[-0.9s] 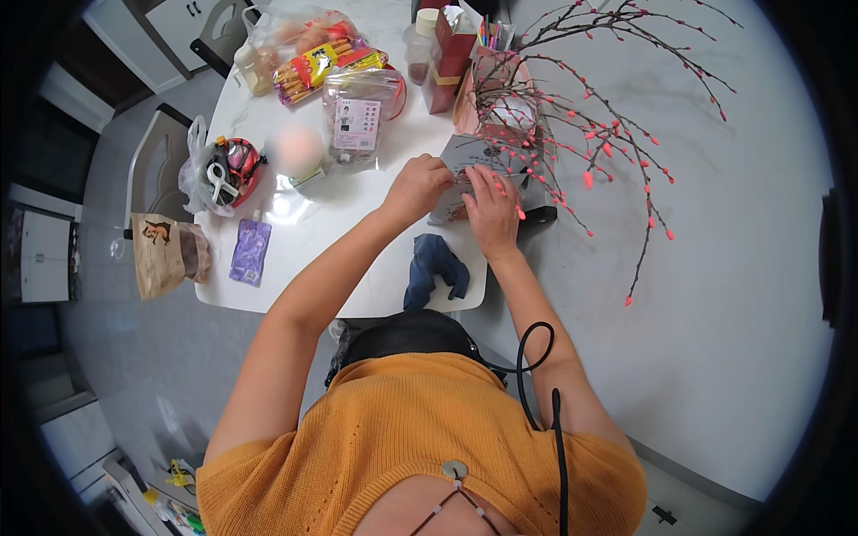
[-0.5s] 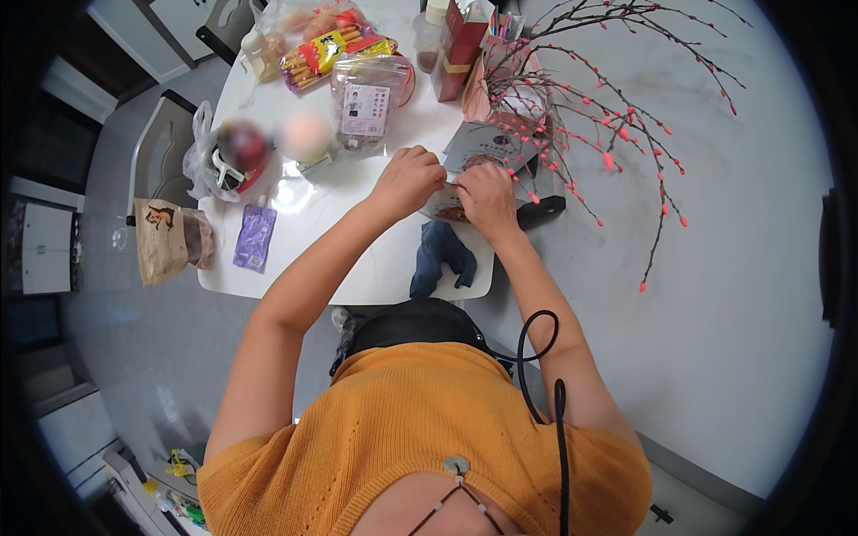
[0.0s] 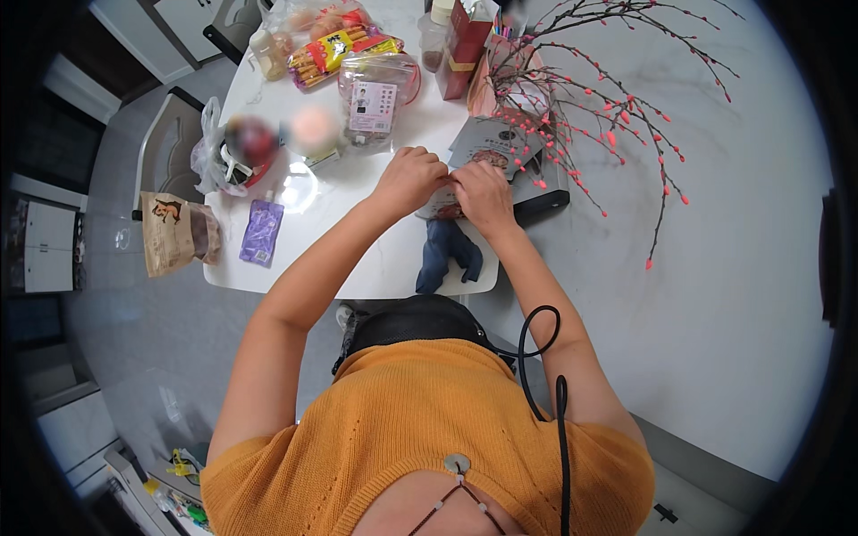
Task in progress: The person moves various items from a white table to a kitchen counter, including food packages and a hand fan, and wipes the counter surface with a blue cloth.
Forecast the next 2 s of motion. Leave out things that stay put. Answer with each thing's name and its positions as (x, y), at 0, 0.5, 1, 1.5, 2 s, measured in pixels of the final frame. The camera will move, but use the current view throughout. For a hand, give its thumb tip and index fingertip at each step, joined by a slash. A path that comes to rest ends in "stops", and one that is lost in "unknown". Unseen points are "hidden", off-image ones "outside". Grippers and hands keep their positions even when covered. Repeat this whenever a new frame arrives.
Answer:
left hand: (442, 184)/(441, 179) (439, 186)/(436, 180) (414, 178)/(411, 175) (419, 175)/(414, 172) (434, 174)/(430, 170)
right hand: (454, 184)/(457, 181) (468, 191)/(471, 185) (486, 192)/(486, 186) (491, 192)/(496, 191) (509, 192)/(515, 190)

